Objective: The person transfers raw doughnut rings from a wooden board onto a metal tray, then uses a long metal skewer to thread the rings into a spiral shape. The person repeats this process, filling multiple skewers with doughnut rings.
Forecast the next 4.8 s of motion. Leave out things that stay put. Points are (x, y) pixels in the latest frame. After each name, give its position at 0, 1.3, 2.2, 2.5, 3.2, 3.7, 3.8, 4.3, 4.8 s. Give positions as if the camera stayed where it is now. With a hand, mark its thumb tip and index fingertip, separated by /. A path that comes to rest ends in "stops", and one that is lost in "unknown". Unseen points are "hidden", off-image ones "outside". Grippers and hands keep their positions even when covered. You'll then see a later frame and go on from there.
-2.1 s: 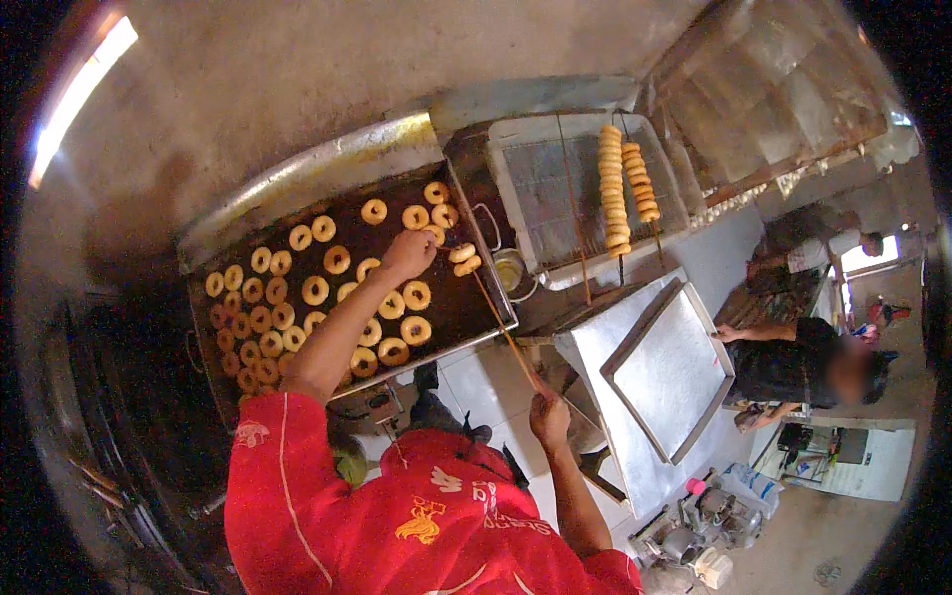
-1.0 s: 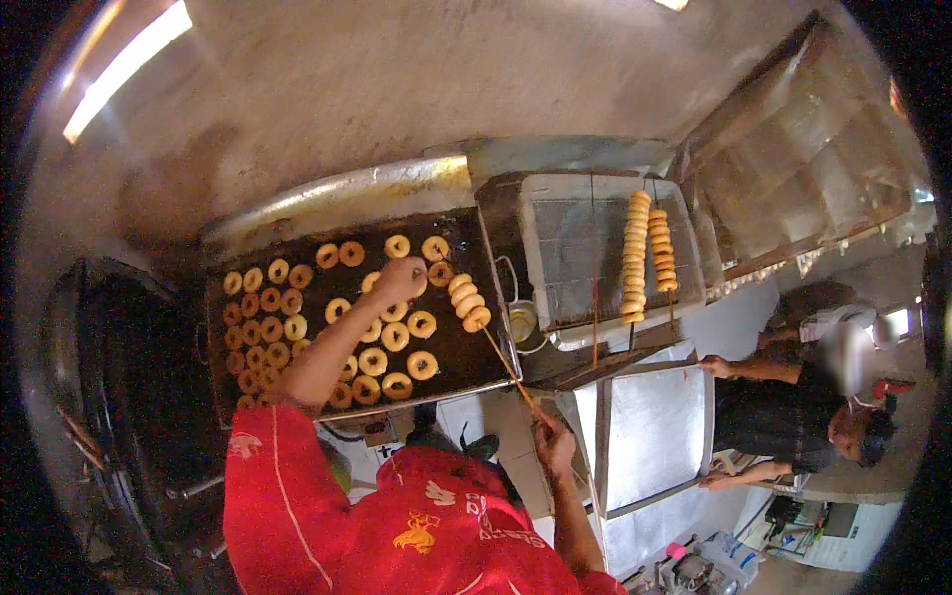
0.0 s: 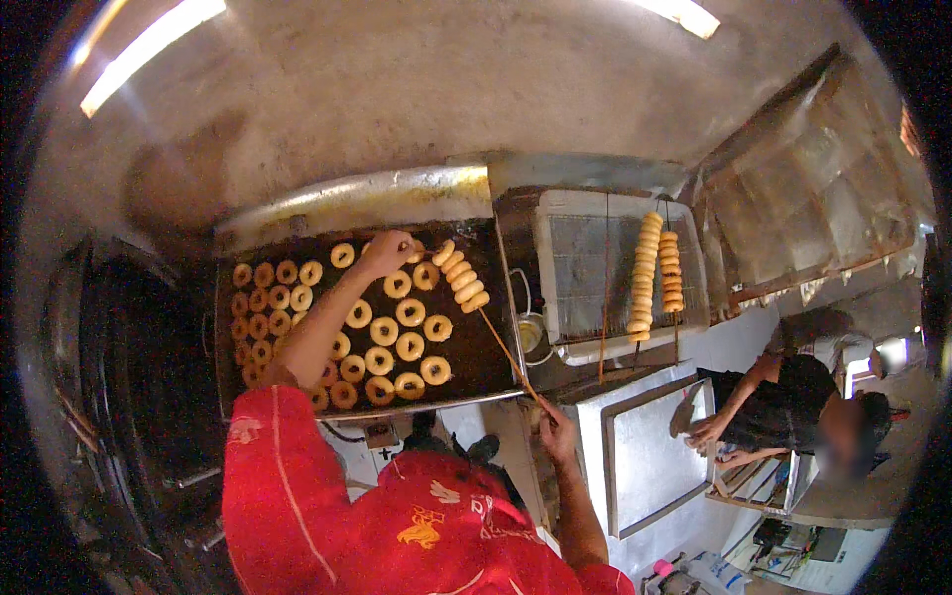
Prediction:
long doughnut skewer: (494, 330) (468, 353) (437, 313) (462, 363) (426, 343) (435, 368) (463, 376) (435, 371) (428, 362)
short thin turning stick: (422, 251) (392, 298) (339, 252) (368, 335) (323, 309) (331, 359) (367, 369) (334, 366) (316, 349)
left hand: (415, 249)/(411, 249) (376, 294)/(371, 293) (329, 253)/(327, 251) (358, 342)/(356, 337) (311, 308)/(308, 315) (322, 366)/(321, 365) (357, 372)/(353, 374) (335, 375)/(325, 372) (310, 354)/(303, 353)
right hand: (545, 416)/(543, 399) (531, 410)/(527, 395) (516, 380)/(515, 369) (545, 401)/(547, 394) (512, 376)/(512, 367) (530, 390)/(530, 384) (555, 394)/(556, 385) (526, 379)/(524, 373) (524, 384)/(523, 373)

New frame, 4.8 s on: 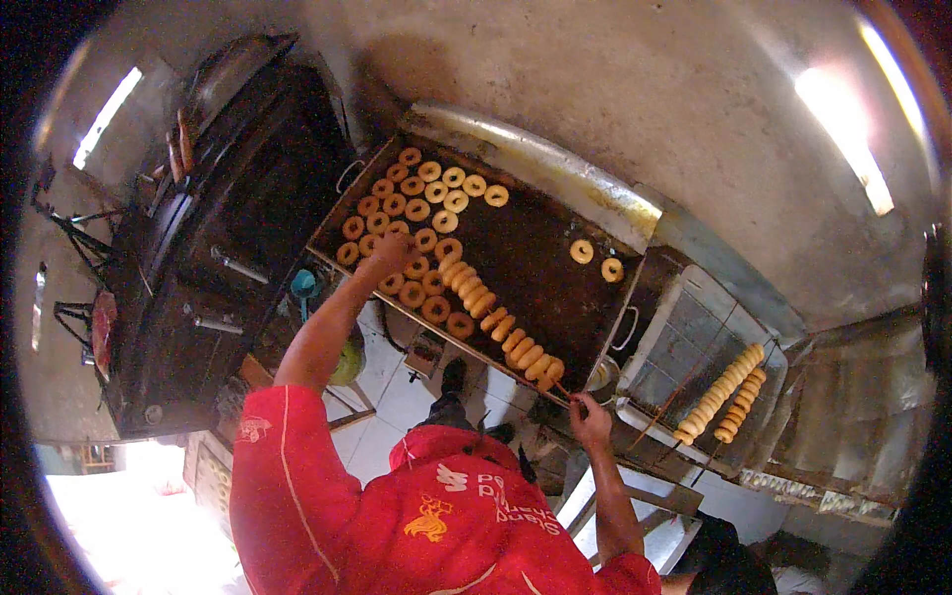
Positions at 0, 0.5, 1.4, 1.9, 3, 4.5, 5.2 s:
long doughnut skewer: (506, 330) (499, 320) (490, 309) (499, 332) (449, 222) (711, 377) (703, 375)
long doughnut skewer: (686, 379) (686, 379) (686, 379) (686, 379) (686, 379) (686, 379) (596, 411)
short thin turning stick: (424, 253) (423, 239) (400, 233) (409, 268) (245, 315) (514, 353) (526, 359)
left hand: (417, 253)/(410, 249) (413, 235)/(408, 236) (388, 233)/(386, 221) (396, 266)/(391, 265) (229, 336)/(232, 334) (506, 353)/(504, 350) (516, 368)/(511, 361)
right hand: (569, 402)/(574, 394) (556, 382)/(560, 375) (555, 377)/(561, 374) (570, 389)/(577, 388) (504, 318)/(511, 326) (657, 416)/(662, 423) (576, 456)/(586, 448)

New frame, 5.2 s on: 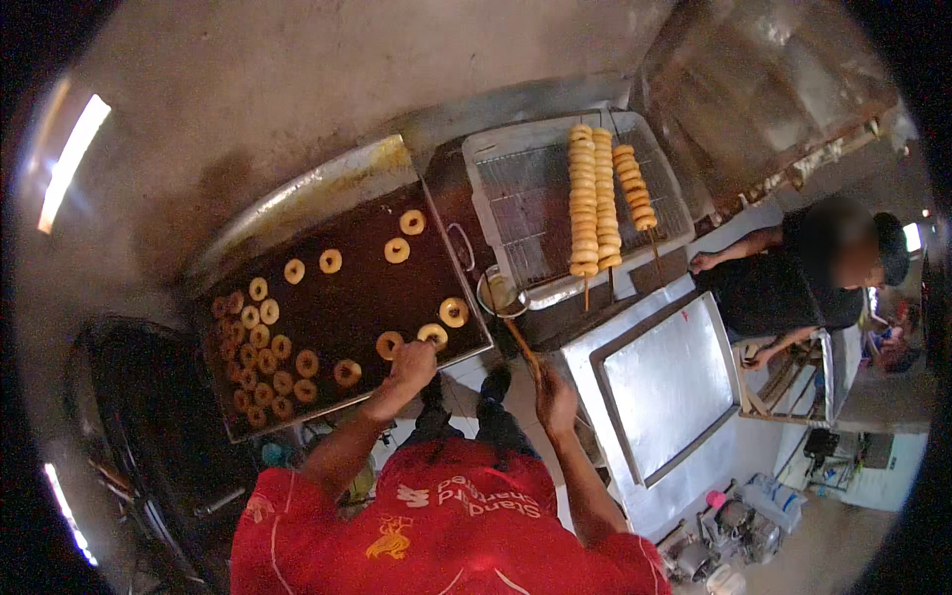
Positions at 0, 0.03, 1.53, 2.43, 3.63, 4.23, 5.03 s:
long doughnut skewer: (513, 330) (510, 342) (440, 309) (366, 287) (364, 333) (361, 318) (387, 357)
short thin turning stick: (436, 339) (431, 336) (366, 254) (285, 267) (272, 341) (276, 300) (291, 378)
left hand: (435, 353)/(428, 352) (429, 352)/(422, 350) (356, 254)/(355, 253) (273, 271)/(272, 273) (275, 349)/(276, 353) (272, 315)/(270, 318) (286, 389)/(285, 390)
right hand: (545, 371)/(548, 356) (548, 394)/(550, 378) (519, 375)/(513, 358) (451, 320)/(443, 311) (460, 325)/(446, 316) (431, 332)/(423, 323) (465, 335)/(451, 329)

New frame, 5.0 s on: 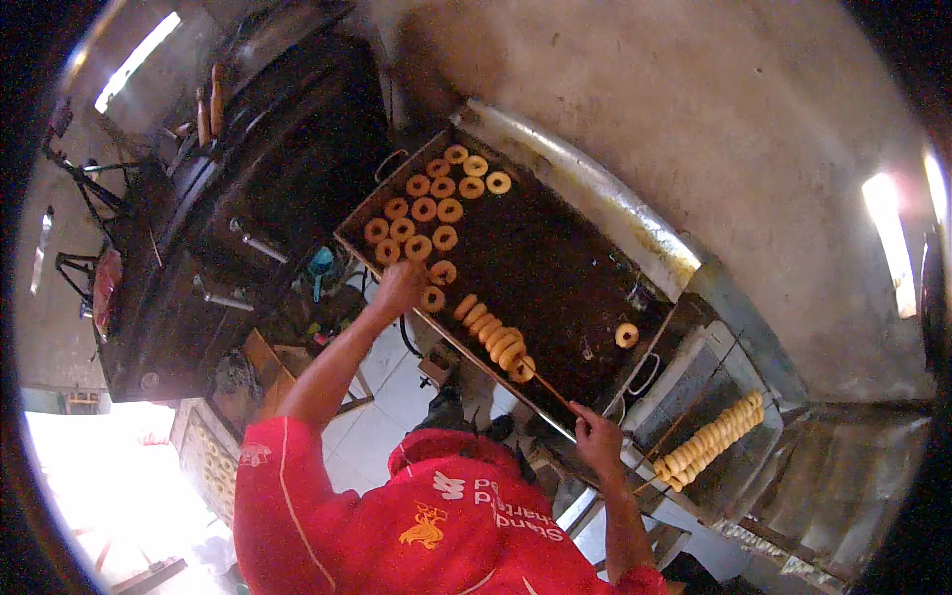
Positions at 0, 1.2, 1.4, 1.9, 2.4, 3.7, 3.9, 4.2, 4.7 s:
long doughnut skewer: (522, 364) (465, 296) (478, 297) (510, 365) (500, 341) (537, 358) (557, 387) (545, 341) (530, 318)
short thin turning stick: (436, 275) (373, 228) (379, 226) (407, 285) (410, 265) (477, 288) (483, 289) (482, 263) (464, 224)
left hand: (423, 275)/(419, 273) (367, 225)/(364, 225) (371, 226)/(369, 225) (402, 274)/(398, 271) (398, 253)/(393, 252) (461, 286)/(458, 285) (471, 282)/(466, 281) (468, 261)/(463, 258) (457, 216)/(454, 212)
right hand: (577, 418)/(573, 403) (524, 350)/(521, 337) (542, 370)/(539, 356) (578, 414)/(570, 399) (558, 392)/(552, 377) (581, 428)/(588, 426) (600, 451)/(606, 449) (581, 412)/(585, 409) (569, 387)/(575, 383)

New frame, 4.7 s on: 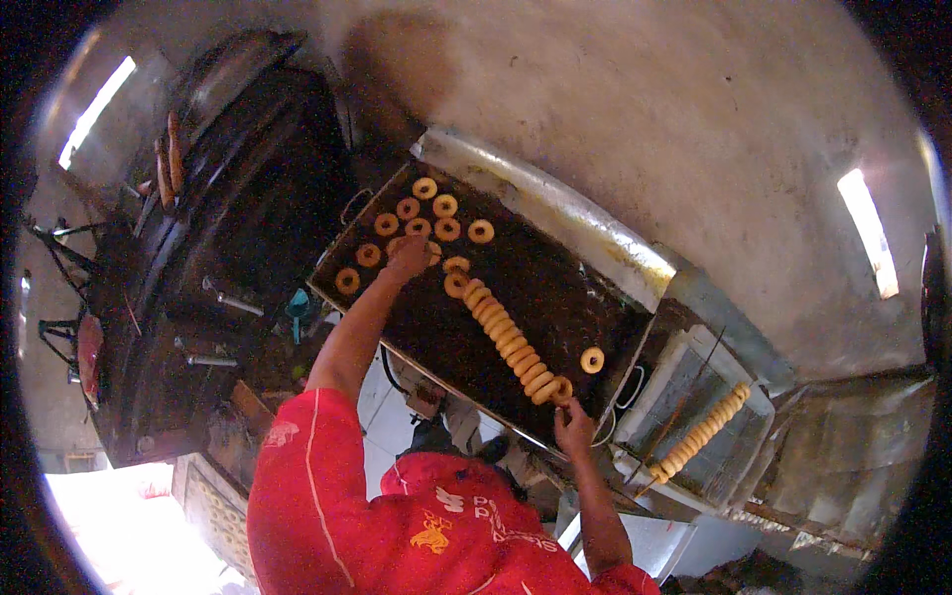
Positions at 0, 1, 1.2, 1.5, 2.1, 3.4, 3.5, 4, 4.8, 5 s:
long doughnut skewer: (513, 347) (480, 322) (480, 353) (457, 330) (435, 315) (668, 343) (703, 394) (718, 448) stops
long doughnut skewer: (680, 409) (680, 409) (680, 409) (680, 409) (680, 409) (680, 409) (680, 409) (680, 409) (614, 475) (591, 512)
short thin turning stick: (440, 259) (402, 245) (400, 279) (377, 259) (362, 236) (404, 333) (453, 350) (534, 405) (552, 394) (563, 370)
left hand: (432, 251)/(429, 247) (390, 242)/(386, 242) (392, 277)/(388, 274) (370, 260)/(365, 259) (352, 232)/(351, 230) (381, 337)/(382, 331) (426, 351)/(426, 348) (515, 403)/(512, 400) (541, 391)/(537, 388) (557, 369)/(553, 367)
right hand: (558, 409)/(563, 405) (534, 389)/(542, 389) (536, 406)/(547, 405) (514, 388)/(524, 387) (491, 376)/(501, 375) (610, 424)/(604, 428) (645, 457)/(640, 459) (671, 485)/(672, 489) (581, 514)/(597, 498) (555, 555)/(565, 544)

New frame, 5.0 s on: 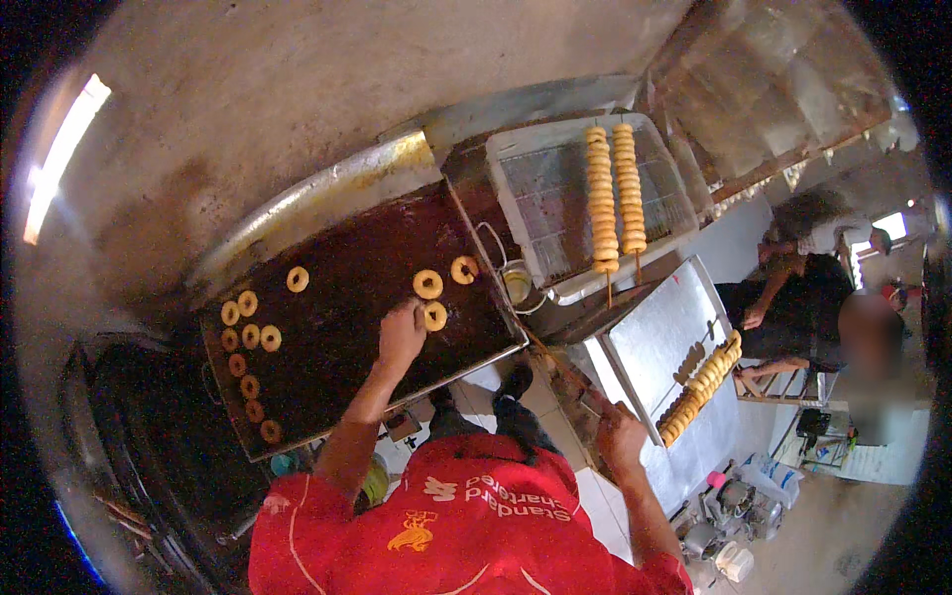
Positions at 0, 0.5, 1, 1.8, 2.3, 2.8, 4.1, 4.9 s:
long doughnut skewer: (567, 372) (498, 332) (472, 314) (409, 314) (348, 306) (315, 316) (328, 356) (296, 363)
short thin turning stick: (425, 300) (417, 293) (362, 275) (324, 312) (271, 310) (234, 323) (257, 366) (225, 369)
left hand: (420, 307)/(418, 308) (397, 286)/(396, 286) (347, 277)/(348, 274) (315, 317)/(314, 317) (261, 316)/(260, 315) (230, 326)/(232, 327) (253, 371)/(250, 371) (216, 367)/(217, 368)
right hand: (600, 416)/(597, 400) (570, 385)/(562, 370) (551, 351)/(543, 339) (482, 330)/(466, 318) (424, 320)/(420, 301) (385, 313)/(375, 306) (408, 345)/(395, 340) (368, 350)/(358, 343)

